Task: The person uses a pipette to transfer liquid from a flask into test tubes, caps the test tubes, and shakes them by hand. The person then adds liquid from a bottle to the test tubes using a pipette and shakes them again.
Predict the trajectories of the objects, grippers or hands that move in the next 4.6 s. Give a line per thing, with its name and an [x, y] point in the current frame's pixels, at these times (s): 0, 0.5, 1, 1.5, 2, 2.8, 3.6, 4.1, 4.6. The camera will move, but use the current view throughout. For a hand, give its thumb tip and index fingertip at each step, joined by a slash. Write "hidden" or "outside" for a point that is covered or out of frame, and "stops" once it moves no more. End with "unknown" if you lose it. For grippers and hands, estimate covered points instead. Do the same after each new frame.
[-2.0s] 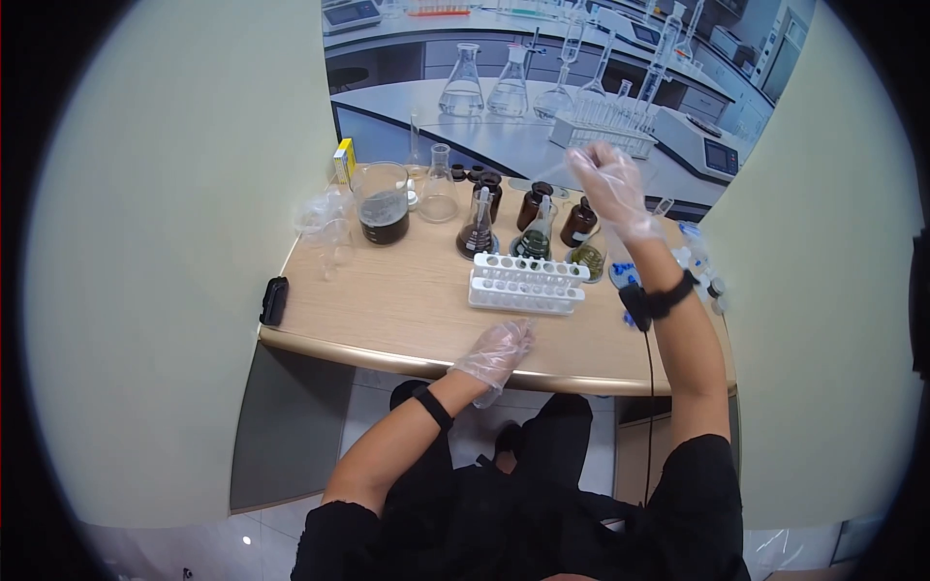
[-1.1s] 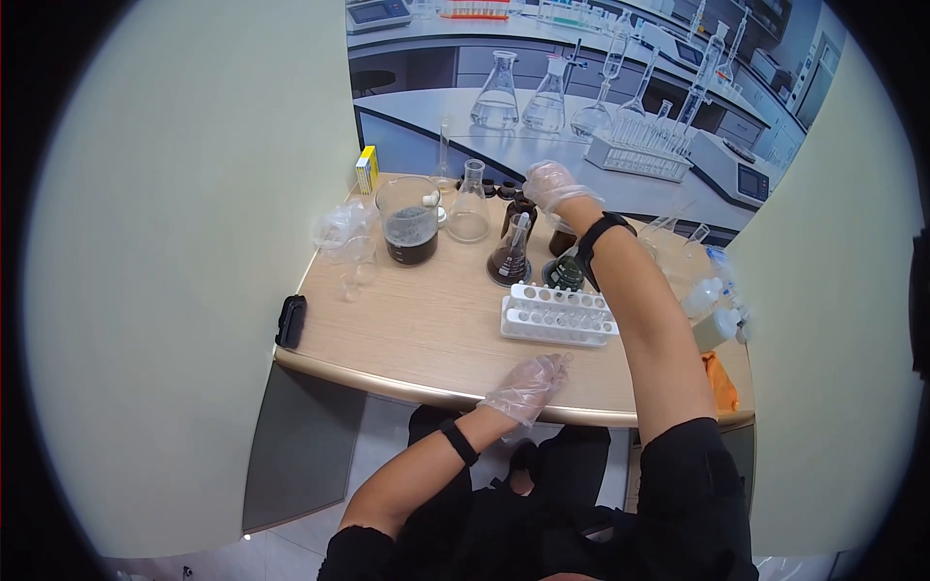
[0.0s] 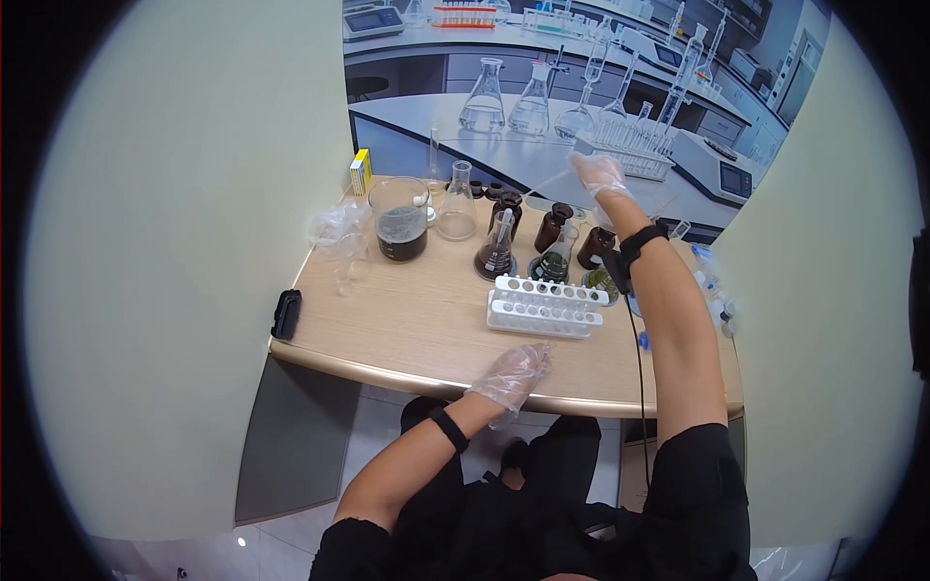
clear plastic pipette: [552, 180] [604, 257] [613, 323] [593, 331] [591, 338] [592, 345] [661, 235] [652, 238] [652, 238]
right hand: [573, 159]/[585, 171] [638, 230]/[649, 265] [646, 299]/[652, 325] [627, 319]/[643, 346] [628, 331]/[640, 348] [630, 343]/[636, 342] [682, 237]/[684, 231] [671, 312]/[671, 308] [653, 337]/[654, 329]

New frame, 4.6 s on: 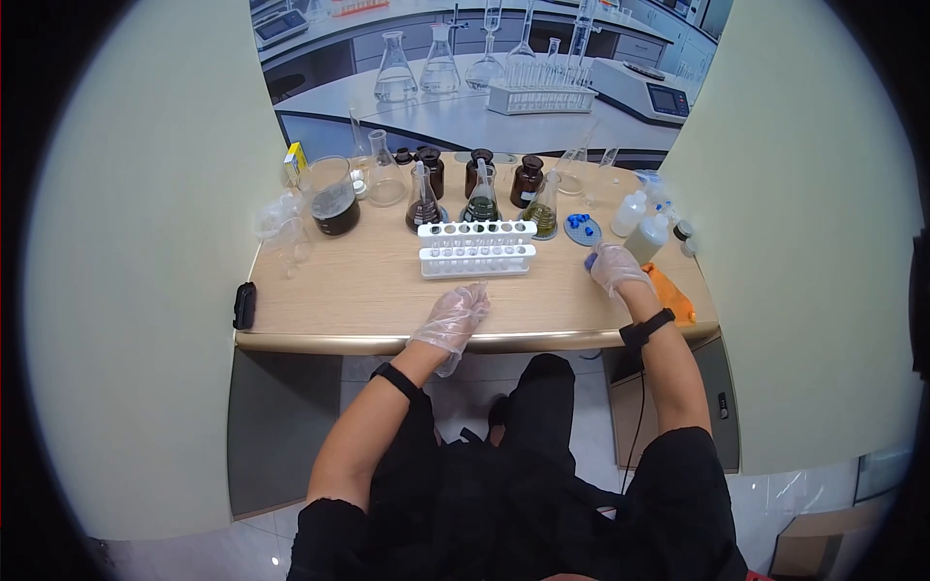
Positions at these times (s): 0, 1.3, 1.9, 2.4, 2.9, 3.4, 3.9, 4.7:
small blue test tube cap: hidden hidden hidden [586, 252] [559, 249] [485, 280] [478, 284] [474, 287]
right hand: [596, 261]/[598, 254] [587, 266]/[588, 260] [587, 261]/[587, 259] [585, 256]/[587, 255] [558, 247]/[563, 246] [486, 286]/[489, 280] [485, 296]/[480, 282] [476, 291]/[478, 282]

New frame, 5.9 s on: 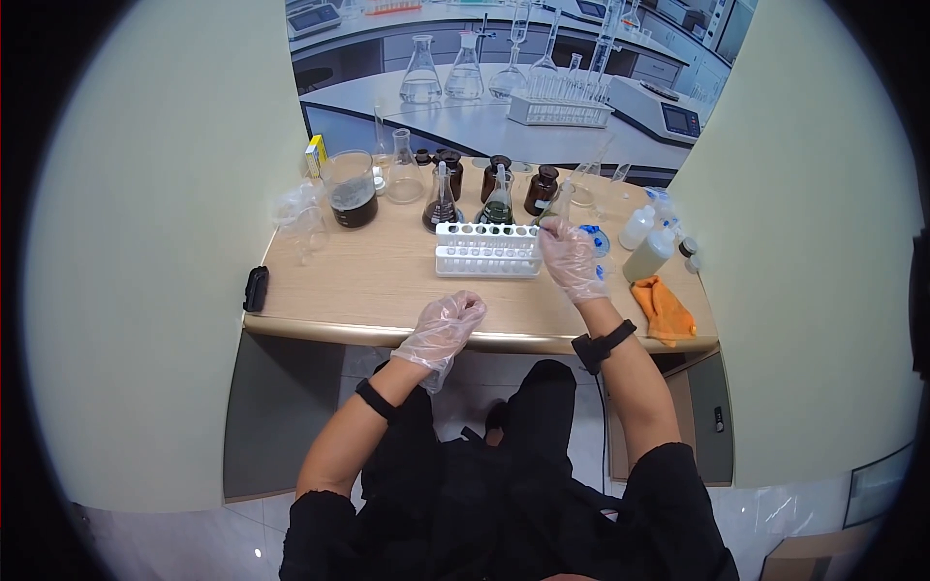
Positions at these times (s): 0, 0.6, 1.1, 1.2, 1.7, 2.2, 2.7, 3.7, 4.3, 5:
clear test tube: hidden [522, 243] [517, 238] [494, 257] [477, 289] stops
right hand: [543, 232]/[544, 226] [530, 245]/[534, 233] [531, 237]/[535, 231] [511, 258]/[513, 254] [503, 233]/[500, 234] [497, 168]/[510, 171] [500, 173]/[511, 173] [512, 173]/[514, 174] [505, 173]/[512, 173] [508, 152]/[525, 158]

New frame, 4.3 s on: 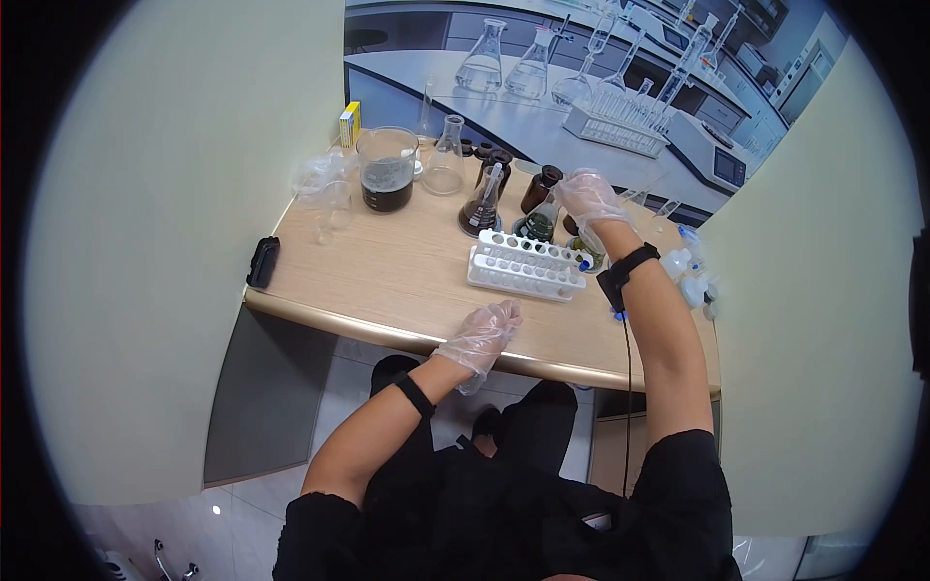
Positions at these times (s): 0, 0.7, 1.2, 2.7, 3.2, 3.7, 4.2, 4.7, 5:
clear plastic pipette: [552, 200] [561, 193] [568, 188] [603, 227] [584, 295] [569, 300] [562, 297] [589, 267] [630, 180]
right hand: [563, 190]/[568, 191] [573, 170]/[586, 178] [590, 162]/[602, 173] [636, 221]/[639, 223] [616, 284]/[623, 285] [601, 292]/[604, 294] [592, 291]/[602, 292] [621, 251]/[626, 262] [660, 169]/[666, 178]

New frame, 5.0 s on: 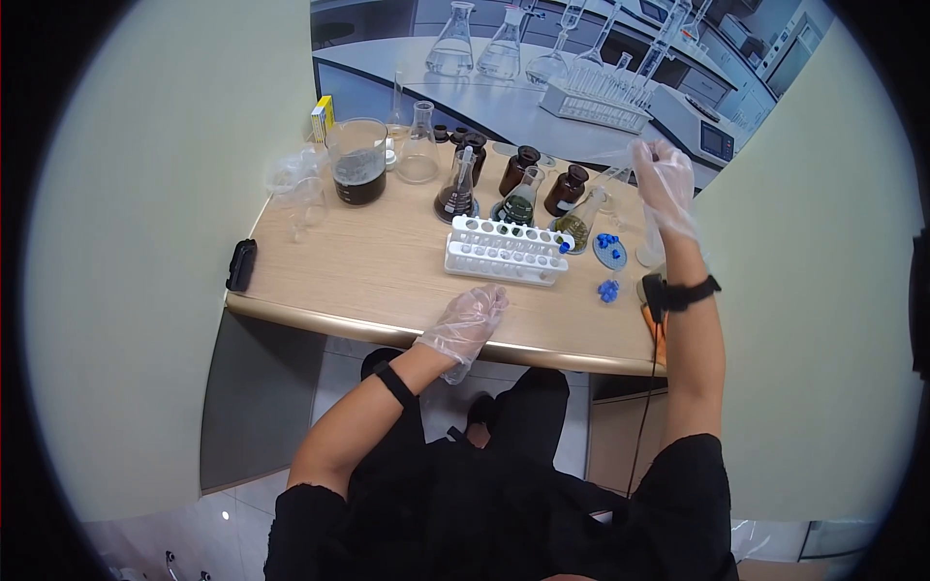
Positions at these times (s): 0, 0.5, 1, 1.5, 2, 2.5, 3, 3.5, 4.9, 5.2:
clear plastic pipette: [607, 155] [589, 170] [584, 171] [582, 171] [595, 164] [598, 219] [559, 272] stops
right hand: [639, 142]/[647, 152] [598, 160]/[607, 164] [590, 164]/[601, 171] [586, 162]/[600, 172] [614, 151]/[626, 159] [630, 215]/[630, 211] [592, 263]/[595, 260] [587, 275]/[592, 278] [589, 278]/[594, 280] [588, 270]/[600, 289]

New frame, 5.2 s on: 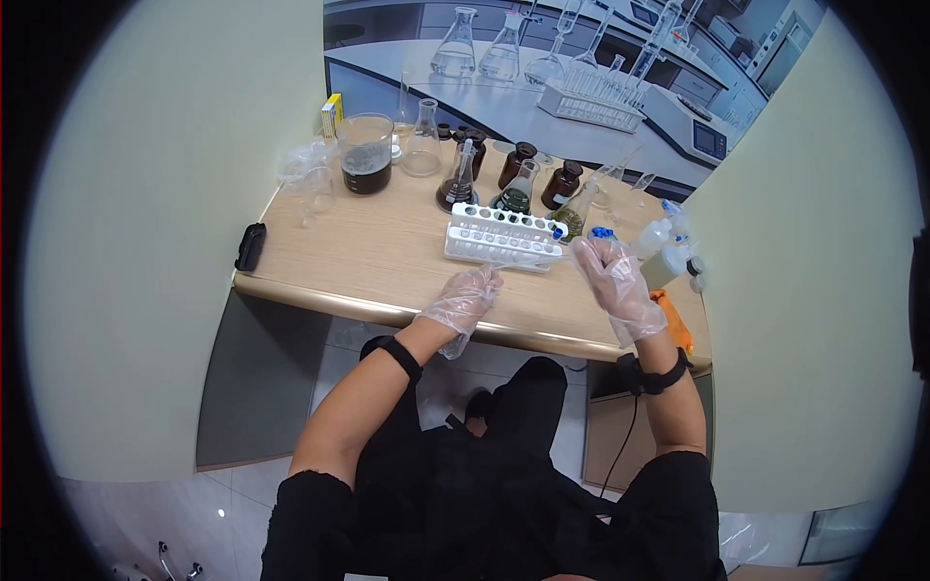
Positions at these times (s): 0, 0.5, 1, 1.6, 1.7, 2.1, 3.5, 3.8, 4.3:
clear plastic pipette: [546, 256] [546, 254] [585, 167] [537, 150] [532, 149] [535, 149] [563, 137] stops
right hand: [577, 247]/[589, 267] [577, 246]/[590, 261] [613, 153]/[618, 161] [537, 142]/[544, 146] [535, 142]/[542, 145] [534, 142]/[543, 145] [575, 117]/[595, 136] stops

